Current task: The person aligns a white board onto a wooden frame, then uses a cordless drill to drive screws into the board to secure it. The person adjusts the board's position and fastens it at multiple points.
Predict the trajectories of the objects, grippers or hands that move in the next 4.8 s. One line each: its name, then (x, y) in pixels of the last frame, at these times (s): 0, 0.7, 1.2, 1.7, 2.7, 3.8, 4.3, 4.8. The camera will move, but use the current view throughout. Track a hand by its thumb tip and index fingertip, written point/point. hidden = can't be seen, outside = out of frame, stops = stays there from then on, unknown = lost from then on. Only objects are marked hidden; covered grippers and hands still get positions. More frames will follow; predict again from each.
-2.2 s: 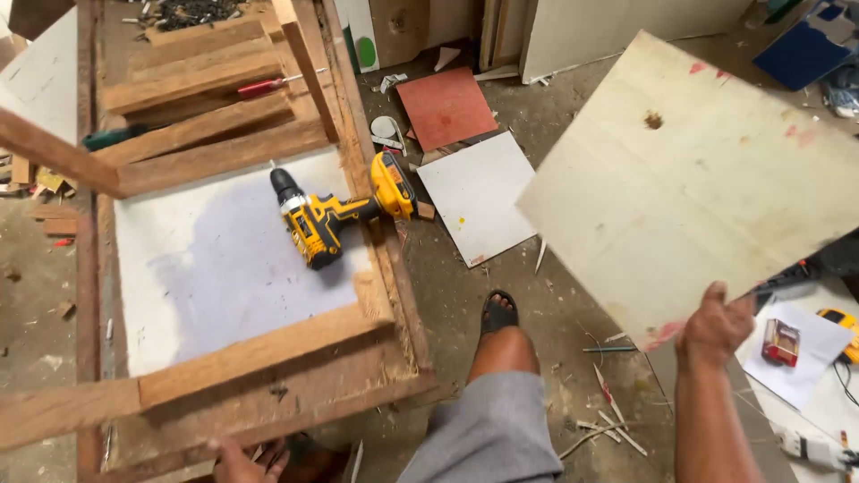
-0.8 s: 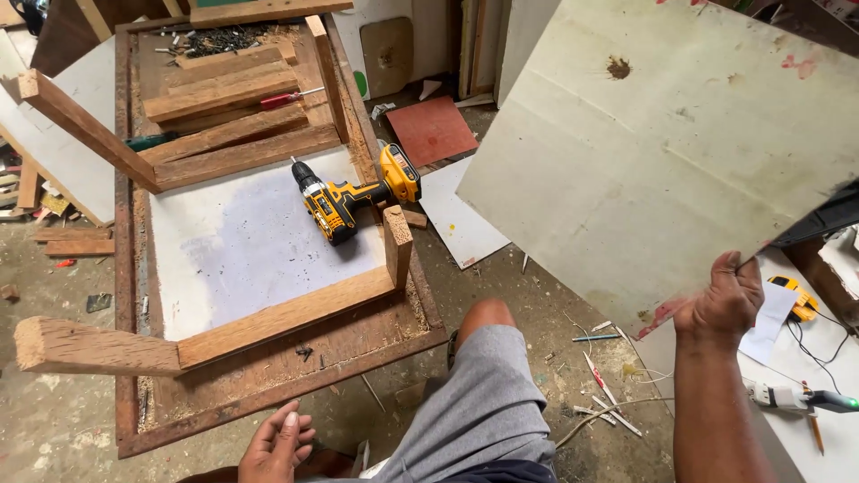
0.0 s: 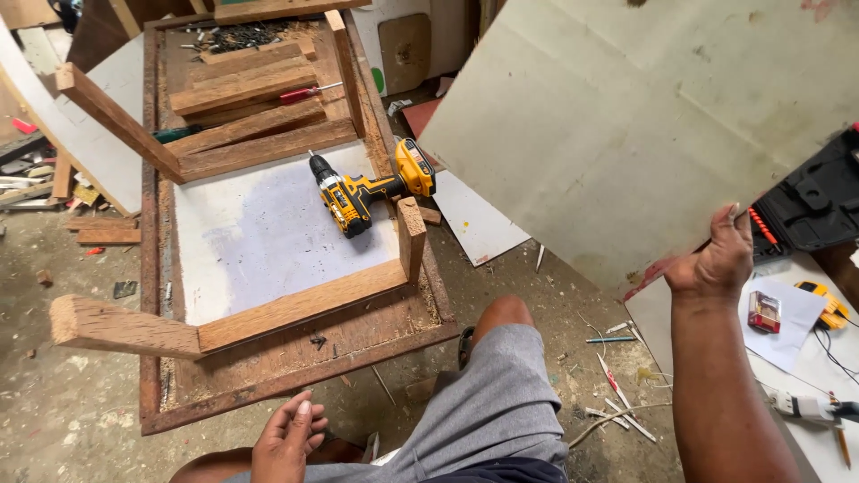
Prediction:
stained off-white board with brown spot and red marks: (631, 114) (404, 110) (367, 241) (385, 265) (195, 390) (217, 375) (220, 374) (275, 234)
left hand: (305, 405)/(309, 393) (264, 363)/(254, 315) (281, 436)/(275, 409) (255, 456)/(258, 435) unknown
right hand: (726, 199)/(723, 206) (603, 140)/(577, 110) (521, 261)/(507, 246) (514, 275)/(501, 263) (391, 386)/(376, 377) (395, 382)/(384, 368) (398, 383)/(386, 371) (534, 339)/(531, 311)

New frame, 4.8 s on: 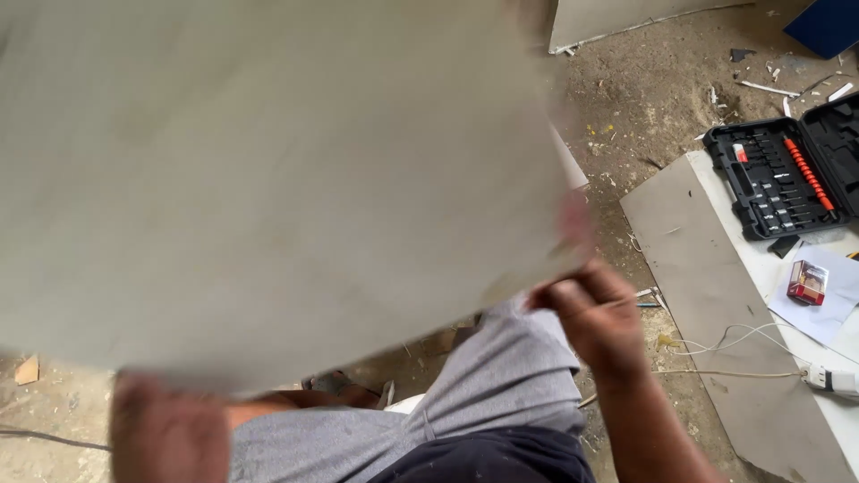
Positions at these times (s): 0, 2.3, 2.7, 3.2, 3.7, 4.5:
stained off-white board with brown spot and red marks: (282, 181) (445, 95) stops
white board with yellow paint spots: hidden (589, 136) outside (195, 36) (198, 92) (189, 105)
right hand: (552, 301)/(551, 272) (607, 220)/(600, 225) (751, 86)/(762, 79) (395, 48)/(400, 17) (390, 88)/(404, 63) (421, 206)/(429, 130)

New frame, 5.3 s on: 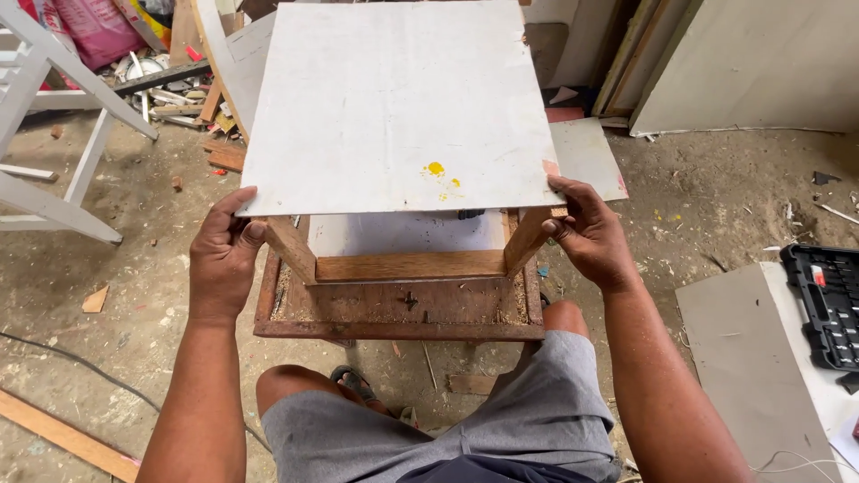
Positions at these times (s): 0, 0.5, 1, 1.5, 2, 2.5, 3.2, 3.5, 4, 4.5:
white board with yellow paint spots: (400, 105) (405, 108) (409, 105) (404, 111) (405, 105) (406, 113) (407, 122) stops
left hand: (254, 224)/(244, 192) (255, 224)/(247, 198) (255, 224)/(247, 201) (255, 222)/(244, 194) (276, 229)/(257, 199) (266, 236)/(249, 200) (269, 235)/(243, 188) (270, 238)/(245, 194) (283, 216)/(243, 187) (286, 214)/(269, 182)
right hand: (545, 224)/(557, 183) (541, 236)/(557, 193) (545, 229)/(556, 198) (534, 231)/(545, 195) (523, 206)/(540, 180) (530, 212)/(546, 165) (543, 212)/(549, 165) (537, 214)/(551, 168) (552, 231)/(550, 168) (550, 222)/(550, 173)

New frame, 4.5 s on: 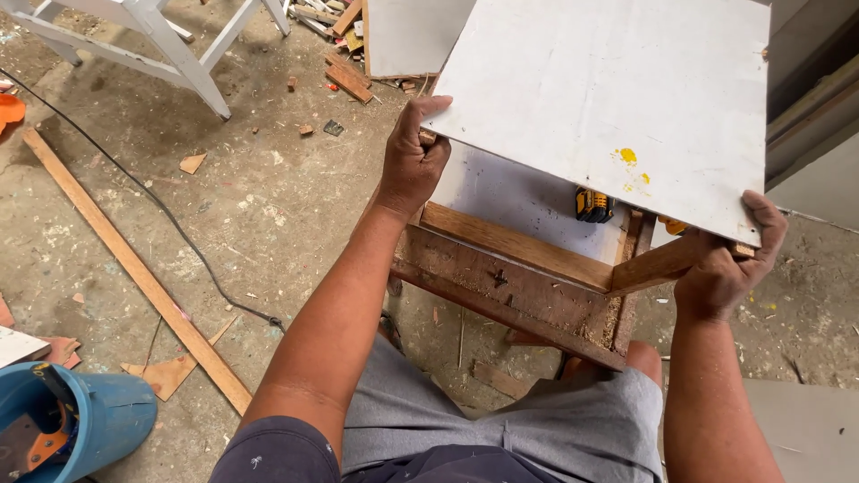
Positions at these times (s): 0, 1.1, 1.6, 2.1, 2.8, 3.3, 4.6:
white board with yellow paint spots: (611, 97) (629, 87) (641, 98) (642, 98) (615, 93) (623, 95) (672, 104)
left hand: (439, 145)/(446, 106) (445, 117)/(421, 72) (432, 103)/(426, 76) (426, 101)/(423, 73) (392, 94)/(383, 92) (403, 98)/(407, 71) (743, 246)/(713, 260)
right hand: (713, 256)/(745, 205) (711, 245)/(766, 199) (762, 259)/(771, 204) (766, 265)/(768, 206) (747, 268)/(761, 211) (738, 264)/(744, 211) (737, 259)/(777, 202)

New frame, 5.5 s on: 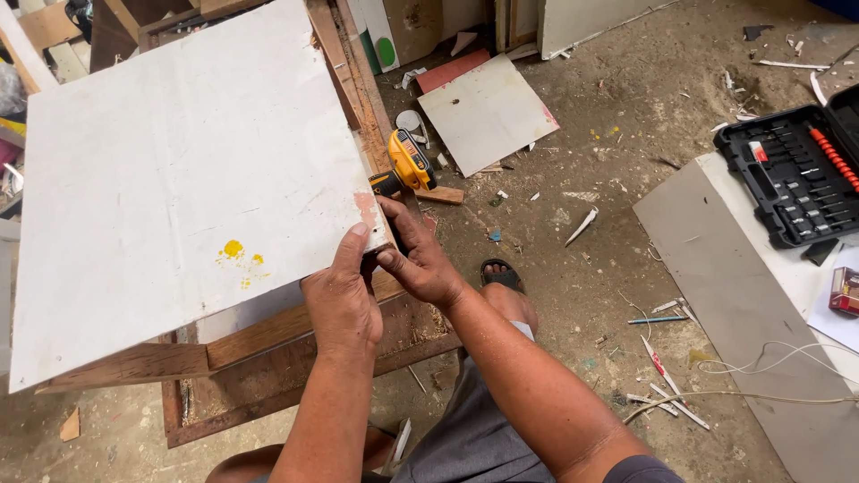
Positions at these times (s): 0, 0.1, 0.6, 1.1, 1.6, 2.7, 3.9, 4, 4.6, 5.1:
white board with yellow paint spots: (191, 188) (190, 187) (191, 187) (188, 190) (188, 191) (186, 191) (190, 193) (189, 190) (181, 200) (178, 203)
left hand: (368, 206)/(360, 217) (370, 206)/(359, 215) (373, 205)/(370, 215) (376, 209)/(368, 215) (373, 215)/(355, 210) (370, 209)/(364, 215) (372, 206)/(376, 211) (371, 205)/(375, 210) (370, 211)/(374, 220) (368, 208)/(380, 223)
right hand: (370, 257)/(362, 205) (371, 259)/(363, 207) (370, 257)/(361, 202) (372, 258)/(362, 203) (375, 252)/(363, 198) (375, 256)/(366, 203) (376, 253)/(375, 196) (376, 254)/(374, 196) (385, 247)/(381, 195) (407, 229)/(389, 187)

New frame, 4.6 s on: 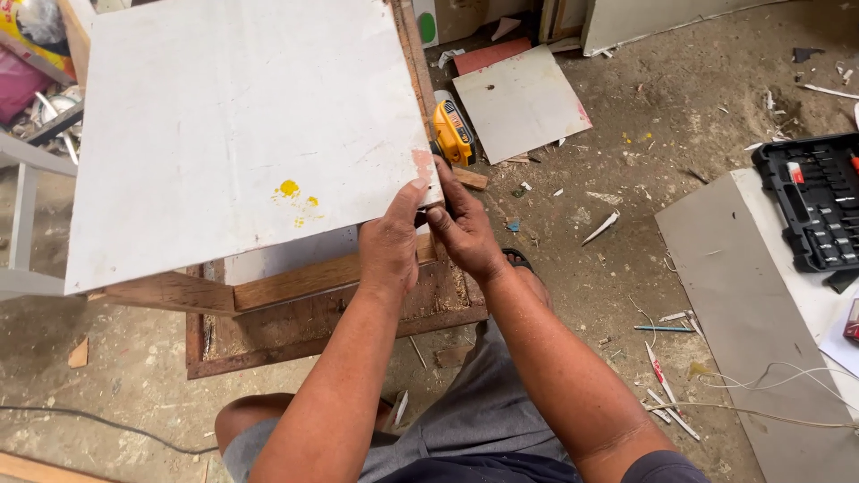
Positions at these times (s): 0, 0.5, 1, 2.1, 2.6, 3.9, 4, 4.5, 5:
white board with yellow paint spots: (248, 131) (248, 133) (245, 145) (232, 138) (237, 134) (247, 123) (253, 121) (241, 123) (237, 133)
left hand: (432, 165)/(427, 179) (430, 162)/(432, 183) (425, 172)/(438, 188) (428, 167)/(426, 179) (442, 175)/(432, 168) (421, 203)/(421, 178) (423, 198)/(424, 175) (433, 183)/(430, 168) (410, 176)/(403, 161)
right hand: (431, 208)/(433, 157) (457, 192)/(442, 150) (463, 265)/(460, 254) (394, 300)/(390, 294) (489, 188)/(488, 177) (480, 178)/(475, 172) (468, 172)/(461, 170) (442, 181)/(445, 182) (429, 180)/(448, 185)

